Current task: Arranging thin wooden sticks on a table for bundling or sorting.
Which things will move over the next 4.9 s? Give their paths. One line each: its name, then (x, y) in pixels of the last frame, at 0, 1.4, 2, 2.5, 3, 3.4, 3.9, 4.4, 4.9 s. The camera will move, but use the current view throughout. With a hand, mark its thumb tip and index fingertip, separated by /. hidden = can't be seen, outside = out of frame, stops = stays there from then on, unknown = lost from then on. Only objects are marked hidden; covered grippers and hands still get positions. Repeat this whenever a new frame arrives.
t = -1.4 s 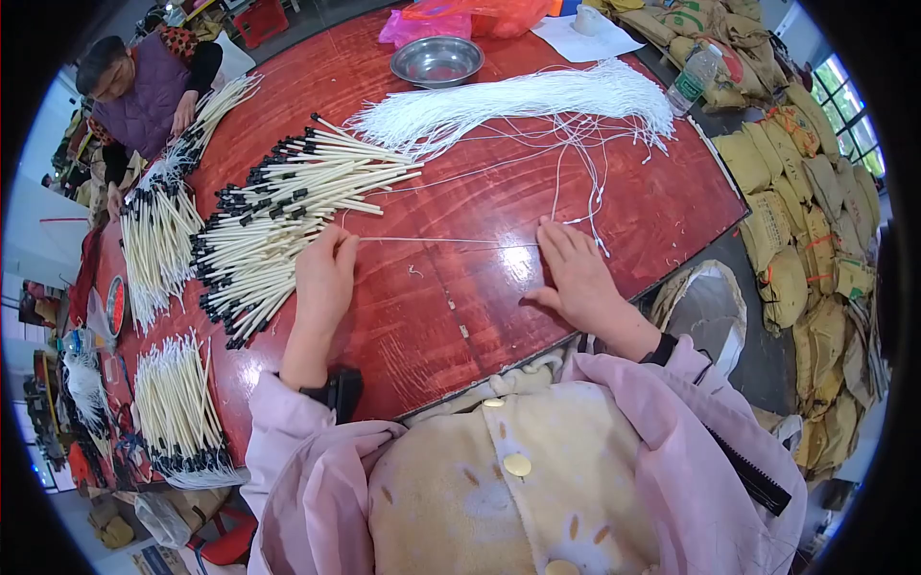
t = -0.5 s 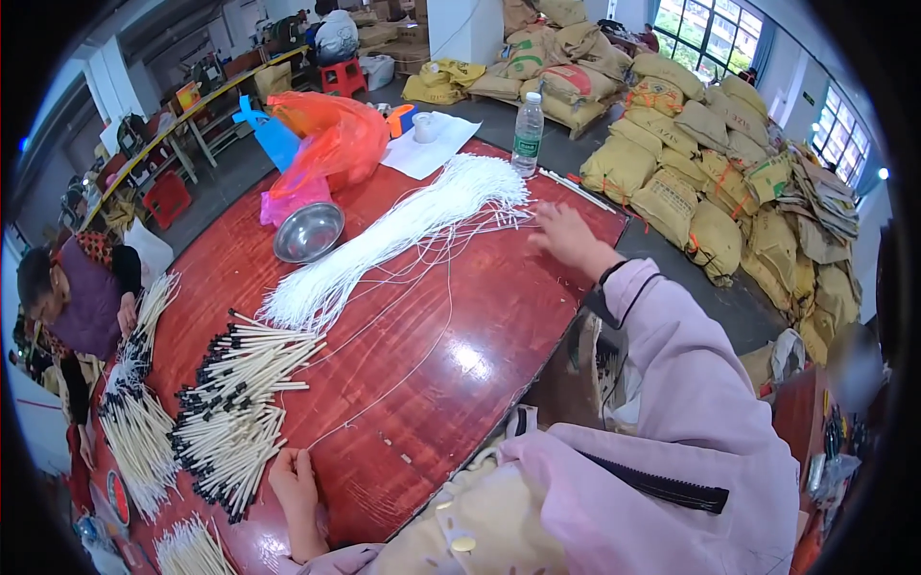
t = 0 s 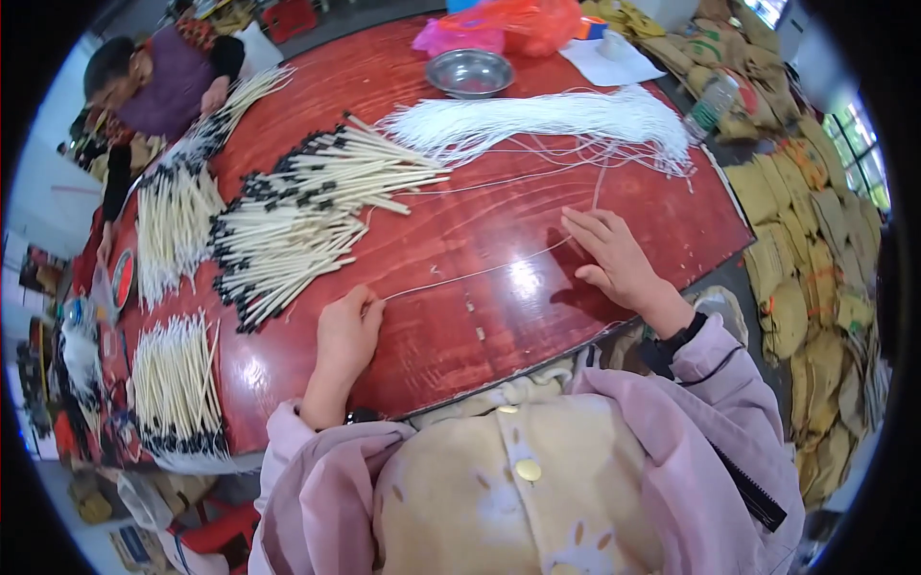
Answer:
cream stick with black tip: hidden hidden (280, 375) (296, 369) (296, 369) (337, 348) (406, 325) (484, 341) (507, 373)
white string: (525, 259) (513, 272) (510, 273) (510, 274) (510, 274) (512, 270) (508, 294) (376, 377) hidden
left hand: (376, 299)/(369, 305) (317, 272)/(310, 261) (305, 350)/(305, 342) (324, 351)/(326, 341) (325, 351)/(327, 341) (373, 333)/(375, 326) (377, 332)/(345, 302) (254, 402)/(253, 410) (422, 378)/(424, 362)
right hand: (574, 274)/(568, 220) (574, 287)/(566, 244) (573, 286)/(566, 245) (567, 289)/(565, 245) (565, 291)/(565, 245) (556, 305)/(554, 248) (488, 299)/(471, 264) (546, 322)/(546, 314) (509, 220)/(502, 181)

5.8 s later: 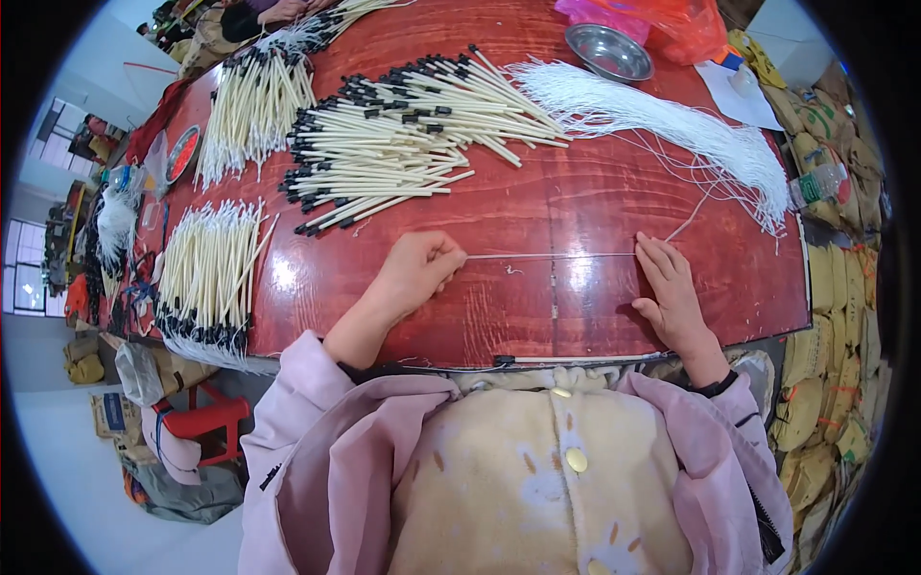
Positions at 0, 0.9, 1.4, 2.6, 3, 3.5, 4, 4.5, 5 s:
cream stick with black tip: hidden hidden (330, 298) (350, 292) (349, 292) (366, 282) (480, 274) (479, 293) (440, 358)
white string: (612, 254) (580, 259) (582, 259) (581, 258) (579, 258) (585, 256) (567, 273) (615, 262) (527, 347)
left hand: (457, 263)/(454, 266) (405, 193)/(410, 183) (375, 283)/(378, 272) (392, 274)/(395, 260) (389, 273)/(391, 260) (409, 264)/(412, 251) (518, 296)/(515, 274) (372, 297)/(363, 297) (319, 328)/(311, 330)
right hand: (629, 306)/(640, 248) (634, 303)/(640, 250) (632, 303)/(639, 249) (627, 307)/(638, 252) (626, 307)/(637, 252) (627, 310)/(639, 252) (576, 308)/(580, 234) (552, 349)/(544, 287) (591, 343)/(595, 277)

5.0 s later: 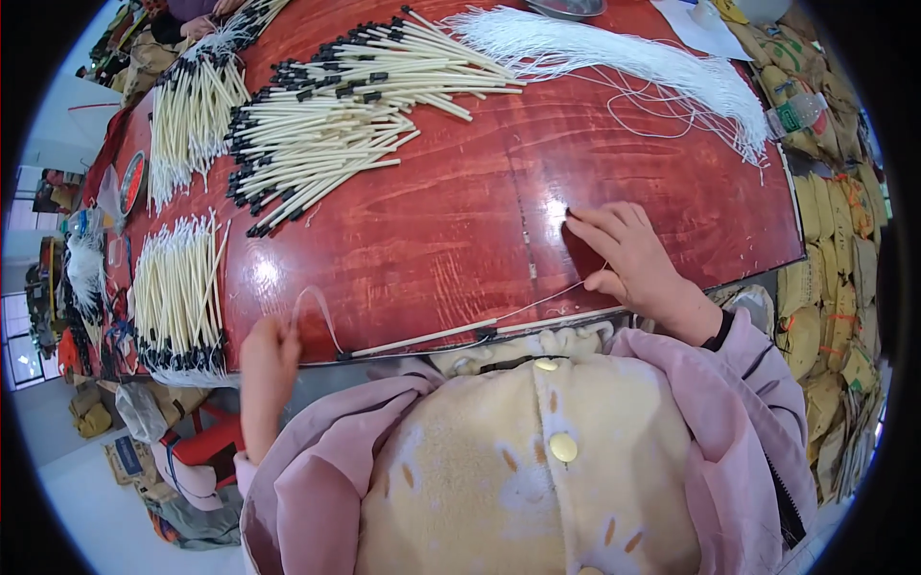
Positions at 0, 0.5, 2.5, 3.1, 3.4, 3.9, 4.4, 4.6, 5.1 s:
cream stick with black tip: (420, 339) hidden (577, 294) stops
cream stick with black tip: hidden hidden hidden hidden (311, 271) (314, 290) (313, 288) (312, 286) (312, 275)
white string: (511, 312) (497, 206) (423, 335) stops
left hand: (291, 331)/(285, 335) (456, 162)/(478, 177) (413, 238)/(413, 229) (364, 175)/(368, 163) (355, 248)/(354, 238) (349, 267)/(349, 261) (350, 263)/(348, 253) (348, 260)/(346, 250) (351, 246)/(348, 240)
right hand: (577, 302)/(570, 229) (477, 314)/(462, 273) (599, 237)/(592, 199) (606, 234)/(599, 195) stops

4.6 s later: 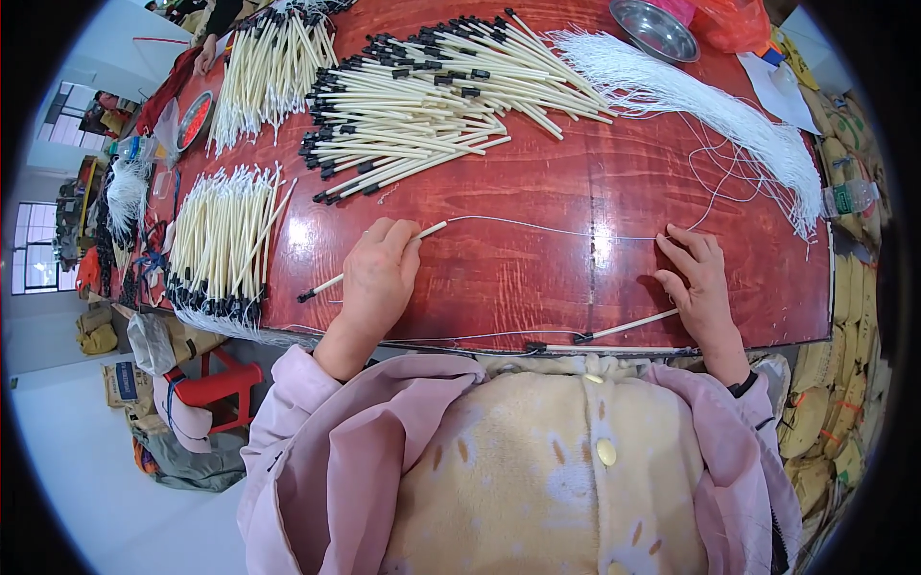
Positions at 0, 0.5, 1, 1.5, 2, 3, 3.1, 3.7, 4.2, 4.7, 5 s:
cream stick with black tip: (373, 262) (376, 251) (373, 251) (374, 240) (375, 234) (489, 213) (476, 212) (424, 239) (531, 223) (537, 227) (537, 228)
white string: (616, 237) (615, 239) (614, 238) (614, 239) (614, 239) (628, 276) (626, 277) (616, 238) (689, 238) (645, 240) (654, 239)
left hand: (415, 244)/(415, 233) (421, 231)/(419, 224) (418, 230)/(417, 223) (421, 220)/(419, 214) (423, 216)/(420, 208) (572, 233)/(577, 222) (557, 231)/(560, 222) (495, 235)/(492, 224) (608, 231)/(609, 217) (567, 232)/(571, 223) (563, 231)/(570, 225)
right hand: (662, 277)/(663, 238) (662, 278)/(663, 238) (662, 278)/(663, 238) (662, 277)/(663, 238) (659, 277)/(662, 237) (653, 267)/(653, 228) (661, 265)/(660, 227) (635, 292)/(642, 219) (612, 298)/(630, 213) (643, 286)/(659, 213) (659, 300)/(674, 222)

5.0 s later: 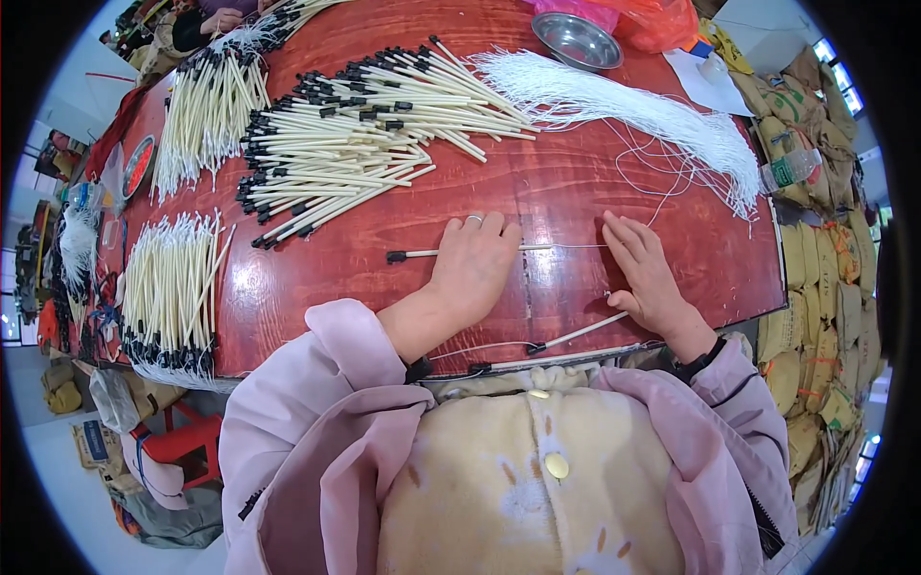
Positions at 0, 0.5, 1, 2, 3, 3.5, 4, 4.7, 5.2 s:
cream stick with black tip: (469, 252) (486, 249) (476, 242) (498, 242) (511, 235) (504, 246) (494, 254) (502, 255) (506, 253)
white string: (587, 246) (596, 253) (589, 250) (588, 254) (604, 249) (597, 257) (591, 263) (596, 259) (598, 269)
left hand: (495, 251)/(501, 244) (516, 249)/(523, 239) (509, 244)/(516, 234) (526, 254)/(536, 236) (551, 244)/(556, 231) (548, 247)/(547, 237) (549, 250)/(545, 243) (550, 253)/(546, 248) (558, 263)/(557, 253)
right hand: (600, 304)/(607, 226) (597, 311)/(606, 229) (607, 316)/(605, 247) (590, 321)/(595, 243) (597, 267)/(604, 240) (590, 272)/(598, 254) (590, 274)/(600, 258) (596, 267)/(599, 256) (586, 275)/(585, 262)

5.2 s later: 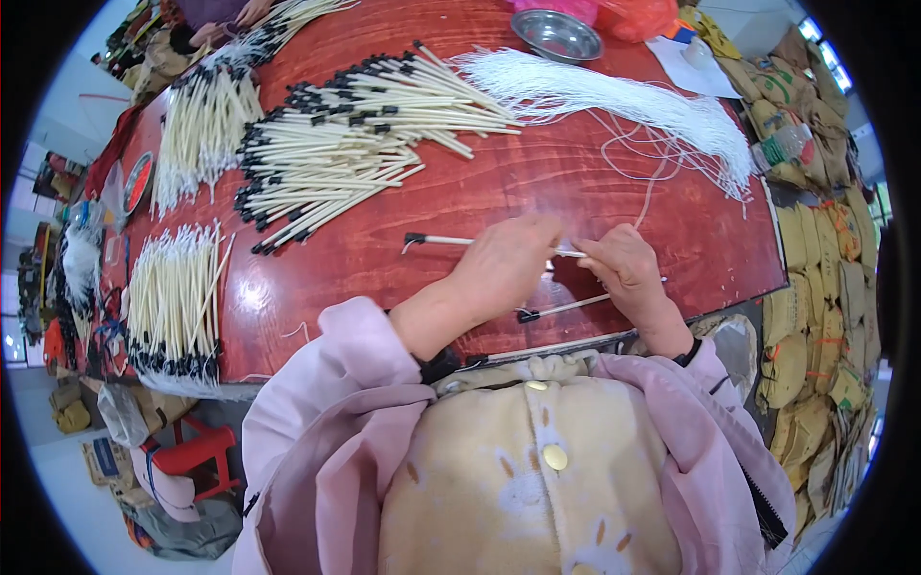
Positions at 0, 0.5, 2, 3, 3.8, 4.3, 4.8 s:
cream stick with black tip: (498, 246) (509, 241) (574, 328) (540, 333) stops
white string: hidden hidden hidden (582, 239) (560, 239) (544, 235) (539, 235)
left hand: (549, 252)/(548, 242) (467, 250)/(454, 221) (526, 348)/(535, 321) (516, 220)/(517, 206) (402, 260)/(394, 264) (396, 264)/(390, 263) (340, 202)/(333, 188)
right hand: (578, 262)/(576, 249) (582, 256)/(585, 249) (589, 157)/(611, 119) (599, 316)/(602, 238) (598, 302)/(594, 222) (594, 301)/(591, 226) (594, 294)/(592, 225)

